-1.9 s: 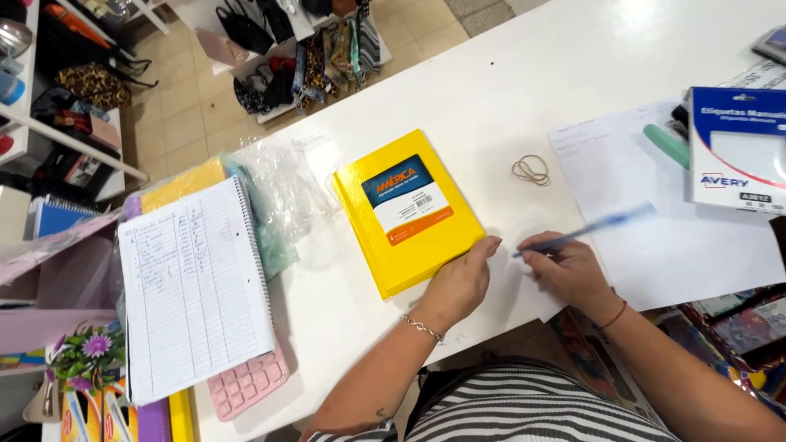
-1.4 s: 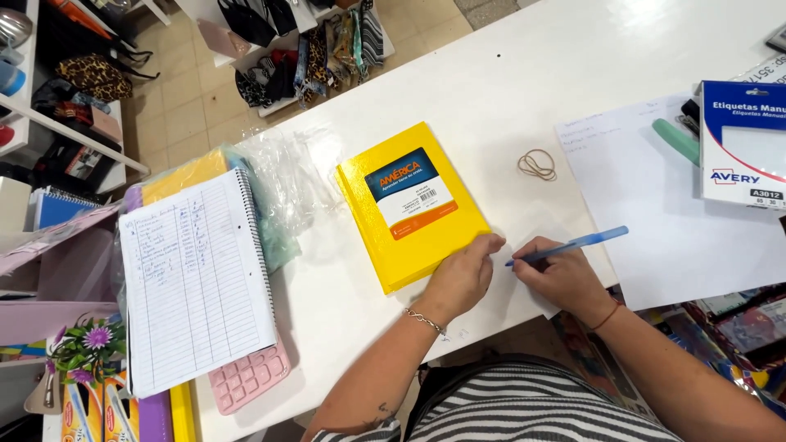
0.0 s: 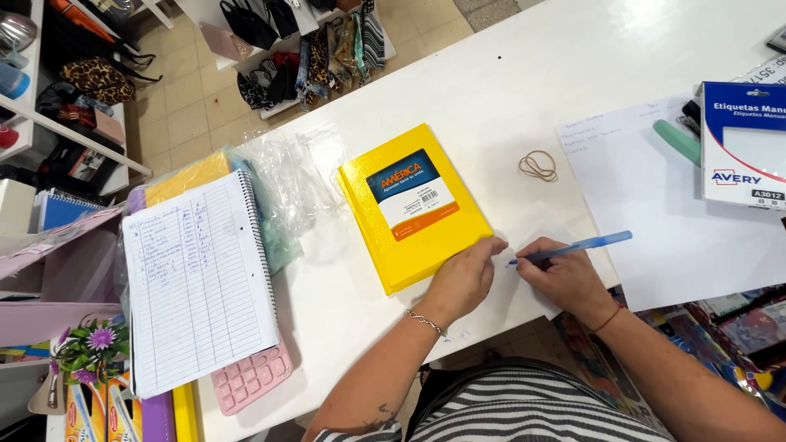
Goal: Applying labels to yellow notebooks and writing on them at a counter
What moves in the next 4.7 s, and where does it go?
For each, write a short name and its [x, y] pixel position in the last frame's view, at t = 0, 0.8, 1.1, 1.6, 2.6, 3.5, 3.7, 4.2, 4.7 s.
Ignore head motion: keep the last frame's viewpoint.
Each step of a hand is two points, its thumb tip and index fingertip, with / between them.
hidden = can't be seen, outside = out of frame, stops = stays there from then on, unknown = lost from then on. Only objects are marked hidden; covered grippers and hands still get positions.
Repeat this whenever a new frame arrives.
blue ballpoint pen: [571, 248] [572, 248] [609, 231] [598, 234] [590, 236] [542, 229] [542, 230] [612, 221] [613, 228]
clear plastic wrapper: [307, 179] [307, 179] [307, 179] [307, 179] [285, 213] [419, 254] [420, 255] [324, 216] [306, 237]
left hand: [490, 262]/[502, 244] [489, 262]/[501, 245] [488, 262]/[500, 245] [489, 262]/[505, 246] [233, 251]/[239, 245] [346, 239]/[358, 240] [348, 240]/[356, 241] [249, 250]/[241, 241] [348, 286]/[330, 285]
right hand: [517, 260]/[519, 258] [519, 257]/[520, 255] [544, 233]/[540, 227] [534, 251]/[534, 244] [537, 247]/[536, 242] [488, 200]/[485, 184] [489, 202]/[487, 187] [560, 186]/[533, 177] [547, 244]/[546, 243]

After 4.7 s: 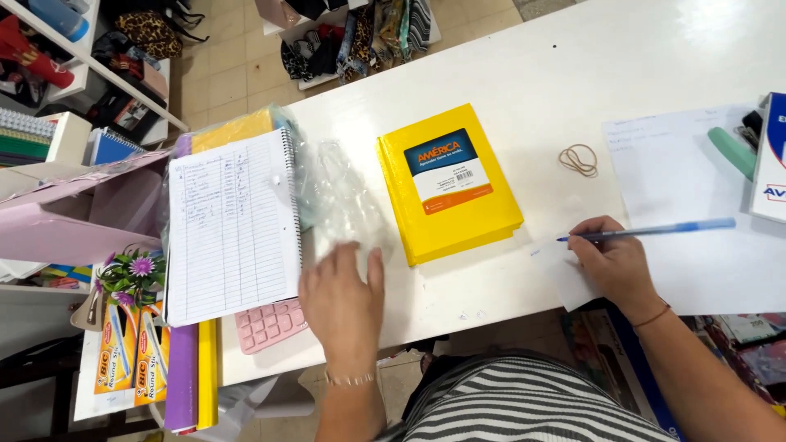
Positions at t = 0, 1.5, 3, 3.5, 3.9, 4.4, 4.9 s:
blue ballpoint pen: [647, 231] [617, 244] [639, 227] [629, 235] stops
left hand: [375, 250]/[357, 247] [519, 249]/[513, 248] stops
right hand: [575, 239]/[575, 238] [552, 246]/[557, 244] [570, 237]/[573, 233] [563, 241]/[568, 237] [565, 240]/[569, 237] stops

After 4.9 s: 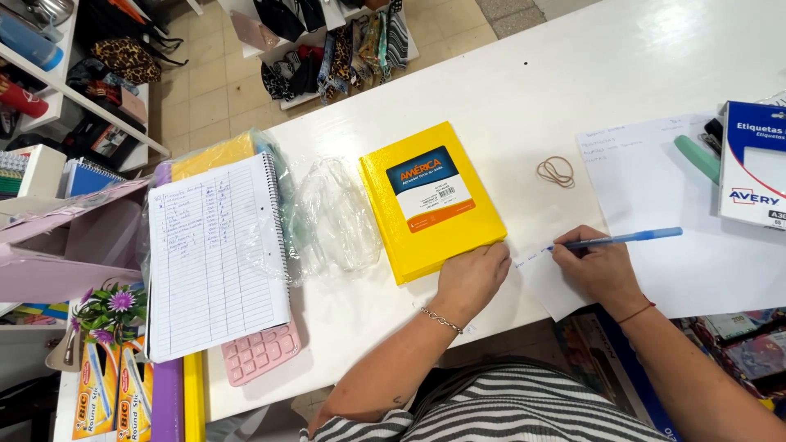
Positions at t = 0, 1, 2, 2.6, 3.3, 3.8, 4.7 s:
blue ballpoint pen: [615, 239] [639, 232] [649, 244] [647, 222] [626, 230] stops
right hand: [556, 247]/[558, 245] [569, 235]/[568, 235] [578, 234]/[576, 233] [578, 237]/[576, 236] [567, 243]/[566, 243] stops

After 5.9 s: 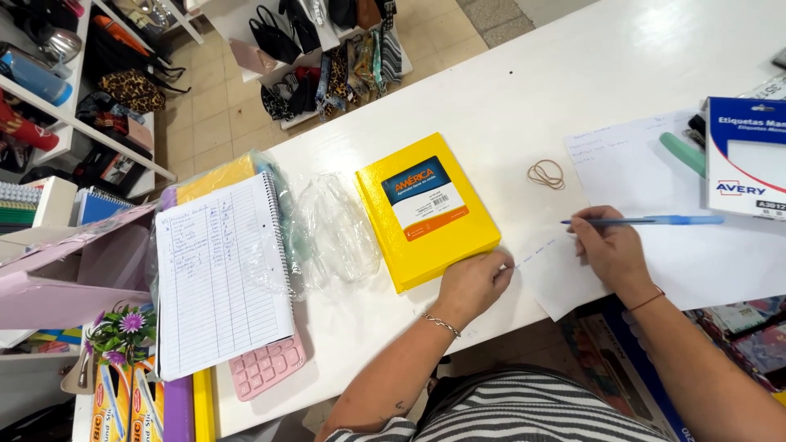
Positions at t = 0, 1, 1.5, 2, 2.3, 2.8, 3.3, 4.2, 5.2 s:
blue ballpoint pen: [643, 221] [608, 189] stops
white label sheet: [553, 271] [564, 288] [567, 258] [554, 254] [554, 245] [539, 258] [556, 256] [539, 261] [539, 261]
small white sticker label: hidden hidden hidden hidden hidden [596, 194] [577, 214] [473, 247] [455, 197]
left hand: [508, 269]/[507, 268] [536, 287]/[533, 283] [541, 278]/[534, 264] [529, 264]/[526, 251] [530, 259]/[525, 245] [512, 254]/[511, 242] [533, 252]/[520, 229] [470, 250]/[468, 252] [395, 255]/[395, 237]
right hand: [577, 219]/[576, 222] [568, 330]/[551, 300] [558, 274]/[552, 264] [543, 255]/[534, 244] [534, 249]/[533, 238] [603, 193]/[594, 193] [578, 217]/[577, 215] [491, 260]/[488, 248] [467, 219]/[472, 203]

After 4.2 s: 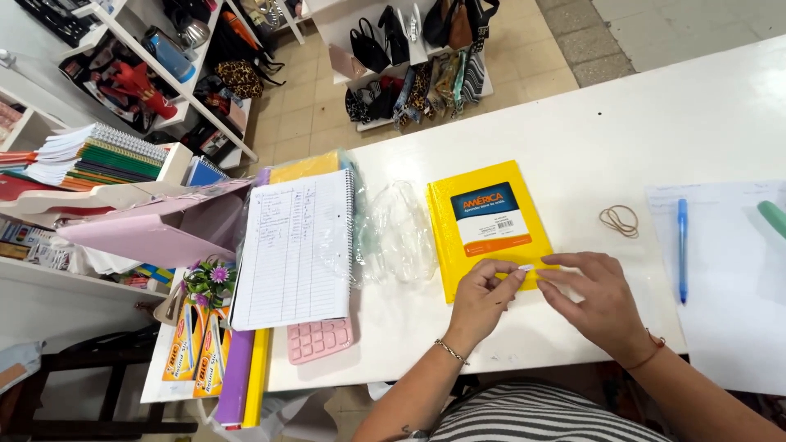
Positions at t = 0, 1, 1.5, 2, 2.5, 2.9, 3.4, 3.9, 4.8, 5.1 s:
clear plastic wrapper: [384, 235] [384, 235] [384, 235] [384, 235] [384, 235] [384, 235] [384, 235] [403, 223] [627, 125] [647, 164]
small white sticker label: [527, 269] [518, 219] [537, 198] [512, 217] [506, 218] stops
yellow América notebook: [490, 228] [478, 224] [488, 224] [491, 239] [491, 241] stops
left hand: [523, 273]/[520, 274] [451, 262]/[454, 247] [466, 256]/[451, 230] [480, 257]/[472, 235] [511, 254]/[489, 225] [518, 246]/[502, 224] [513, 247]/[502, 227] [410, 254]/[405, 224] [459, 245]/[450, 221] [466, 265]/[433, 237]
right hand: [542, 286]/[541, 274] [526, 242]/[533, 229] [523, 246]/[545, 207] [521, 219]/[526, 220] [513, 220]/[520, 222] [511, 219]/[521, 221] [521, 215]/[538, 205] [498, 241]/[498, 231] [645, 183]/[638, 151] [621, 206]/[650, 170]

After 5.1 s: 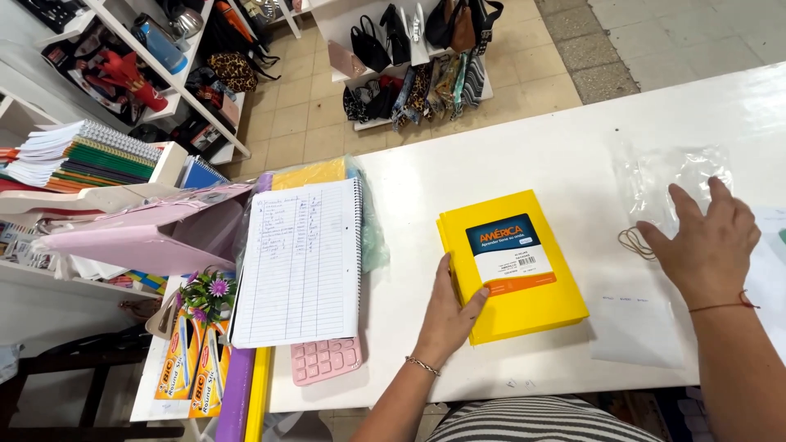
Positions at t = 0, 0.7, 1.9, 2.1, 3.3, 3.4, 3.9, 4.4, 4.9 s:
white label sheet: [635, 320] [635, 320] [635, 320] [635, 320] [635, 320] [635, 320] [660, 344] [686, 360] [678, 355]
small white sticker label: [526, 241] [545, 230] [554, 219] [526, 222] [348, 251] stops
yellow América notebook: [513, 265] [528, 255] [537, 241] [509, 243] [335, 275] stops
stack of yellow notebooks: hidden hidden [571, 240] [571, 240] [556, 249] [557, 244] [565, 235] [561, 224] [561, 224]
left hand: [486, 289]/[448, 255] [498, 282]/[475, 255] [506, 277]/[500, 246] [475, 275]/[469, 250] [502, 301]/[508, 287] [543, 314]/[548, 302] [572, 302]/[567, 264] [581, 302]/[570, 292] [567, 301]/[559, 291]
right hand: [643, 229]/[675, 193] [571, 272]/[581, 240] [558, 275]/[574, 235] [538, 275]/[555, 235] [526, 308]/[521, 290] [581, 300]/[578, 281] [611, 364]/[637, 303] [625, 398]/[623, 340] [650, 381]/[628, 367]

